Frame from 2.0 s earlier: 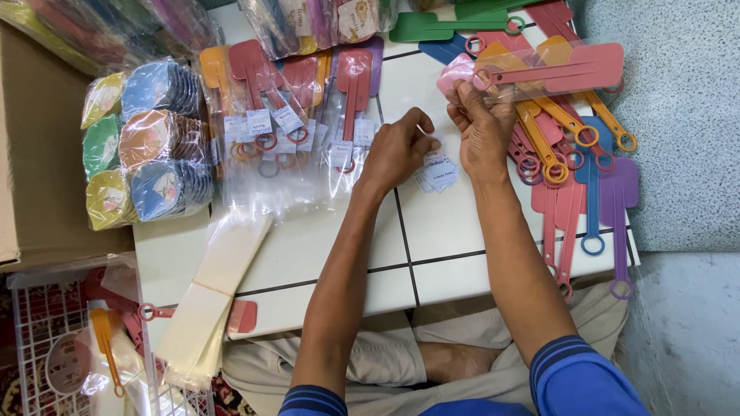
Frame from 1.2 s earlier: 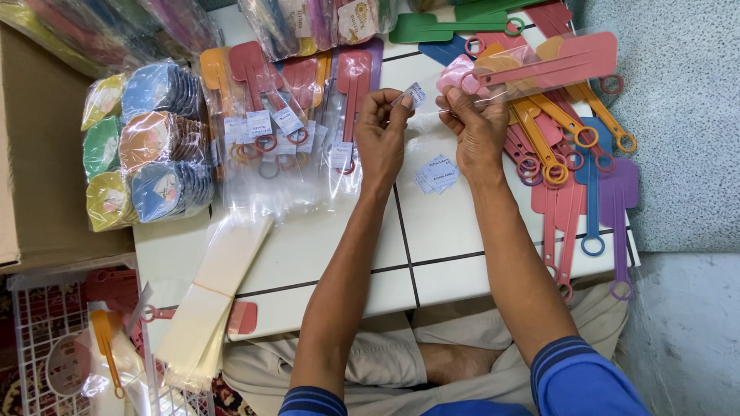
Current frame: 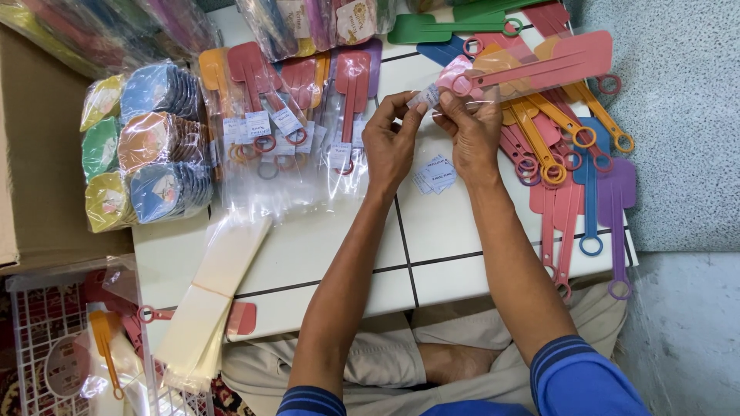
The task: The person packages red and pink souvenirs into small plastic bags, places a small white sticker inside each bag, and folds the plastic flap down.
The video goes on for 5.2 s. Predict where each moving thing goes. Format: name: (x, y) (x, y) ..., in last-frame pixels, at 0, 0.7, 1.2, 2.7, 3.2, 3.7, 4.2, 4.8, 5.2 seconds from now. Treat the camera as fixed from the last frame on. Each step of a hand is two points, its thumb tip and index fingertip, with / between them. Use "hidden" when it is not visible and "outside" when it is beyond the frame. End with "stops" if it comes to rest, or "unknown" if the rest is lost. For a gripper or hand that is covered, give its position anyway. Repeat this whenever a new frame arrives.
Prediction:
small white sticker: (424, 99) (428, 97) (428, 99) (438, 94) (445, 90) stops
left hand: (422, 103)/(419, 95) (421, 102)/(416, 95) (426, 102)/(421, 94) (421, 104)/(416, 98) (423, 106)/(428, 93) (419, 103)/(419, 96) (439, 111)/(433, 94) stops
right hand: (441, 91)/(467, 77) (452, 89)/(455, 79) (447, 90)/(452, 80) (466, 82)/(467, 79) (465, 84)/(465, 79) (474, 80)/(471, 78) stops

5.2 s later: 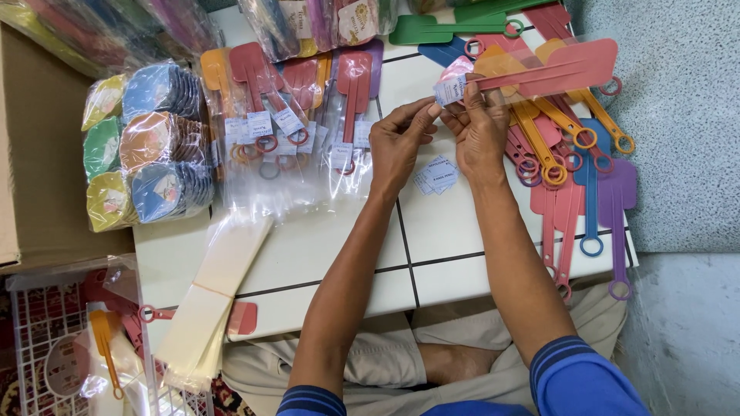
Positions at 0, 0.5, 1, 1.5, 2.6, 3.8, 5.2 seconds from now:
pink spatula in clear bag: (536, 73) (527, 72) (523, 78) (521, 77) (524, 73) (537, 67) (219, 88)
small white sticker: (450, 90) (449, 88) (447, 91) (454, 92) (456, 91) (475, 83) (226, 116)
left hand: (436, 108)/(434, 97) (437, 105)/(430, 92) (429, 109)/(429, 96) (432, 110)/(436, 95) (431, 112)/(441, 98) (436, 108)/(433, 109) (207, 119)/(203, 102)
right hand: (471, 83)/(467, 78) (467, 84)/(465, 73) (486, 81)/(477, 71) (480, 82)/(469, 73) (483, 81)/(465, 75) (478, 84)/(502, 60) (446, 93)/(436, 80)

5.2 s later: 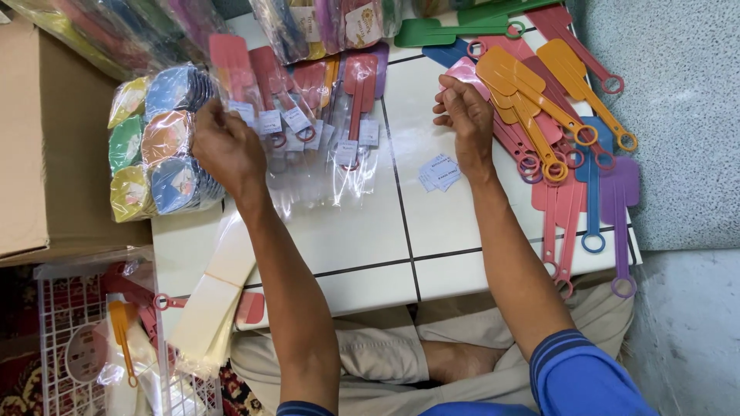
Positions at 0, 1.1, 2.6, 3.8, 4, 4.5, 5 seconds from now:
pink spatula in clear bag: (235, 87) (262, 82) stops
small white sticker: (240, 113) (267, 117) stops
banded bundle of plastic bags: (224, 282) (228, 278) (182, 267) (379, 255) stops
red spatula: (243, 306) (243, 306) (243, 306) (243, 306) (234, 288) (247, 275) (242, 273)
empty clear plastic bag: (414, 121) (411, 136) (410, 134) (412, 129) (411, 130) (411, 129) (405, 119)
left hand: (223, 116)/(220, 100) (255, 274)/(224, 255) (214, 266)/(152, 255) (257, 262)/(185, 260) (261, 260)/(227, 247) (221, 269)/(208, 250) (396, 153)/(419, 142)
right hand: (449, 91)/(440, 79) (444, 95)/(438, 82) (442, 94)/(438, 83) (444, 91)/(439, 80) (443, 93)/(438, 81) (444, 90)/(439, 80) (482, 92)/(430, 94)

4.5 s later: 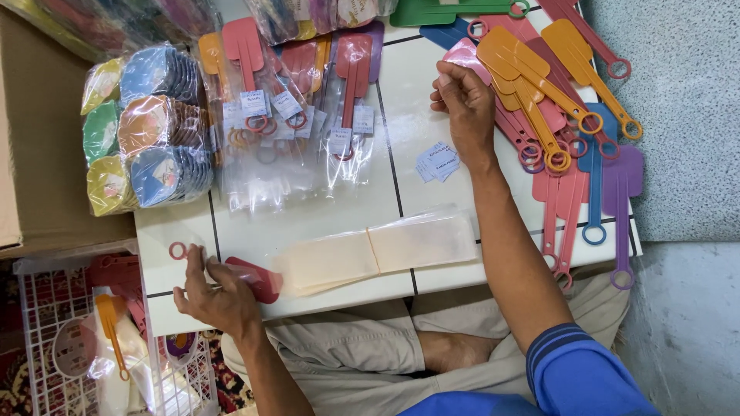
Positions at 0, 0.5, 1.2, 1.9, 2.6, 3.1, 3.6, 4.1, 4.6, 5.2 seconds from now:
empty clear plastic bag: (407, 118) (401, 107) (475, 36) (443, 71) (421, 85) (431, 119) (477, 49) (457, 73) (449, 75) (444, 77)
left hand: (210, 266)/(195, 247) (392, 145)/(417, 133) (424, 139)/(402, 100) (406, 123)/(400, 117) (403, 119)/(399, 124) (414, 132)/(401, 100) (411, 126)/(409, 109) (395, 119)/(396, 112) (397, 112)/(391, 106) (423, 129)/(409, 120)
right hand: (443, 76)/(437, 65) (484, 78)/(427, 80) (466, 70)/(461, 65) (417, 104)/(416, 86) (422, 93)/(420, 78) (420, 94)/(415, 96) (448, 75)/(442, 82) (416, 106)/(414, 105) (415, 107)/(418, 91) (419, 99)/(422, 89)

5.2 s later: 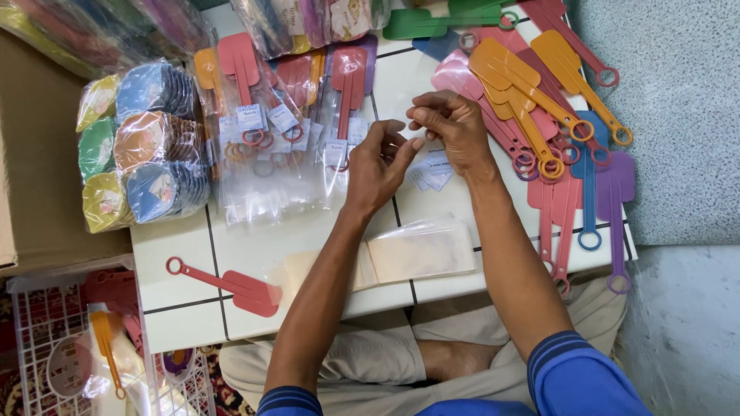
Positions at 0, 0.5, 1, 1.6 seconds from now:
empty clear plastic bag: (437, 88) (425, 87) (392, 95) (434, 82)
left hand: (418, 139)/(403, 130) (405, 133)/(401, 136) (405, 132)/(397, 134) (410, 137)/(398, 125)
right hand: (413, 110)/(415, 100) (405, 119)/(403, 111) (407, 120)/(401, 117) (420, 106)/(418, 99)

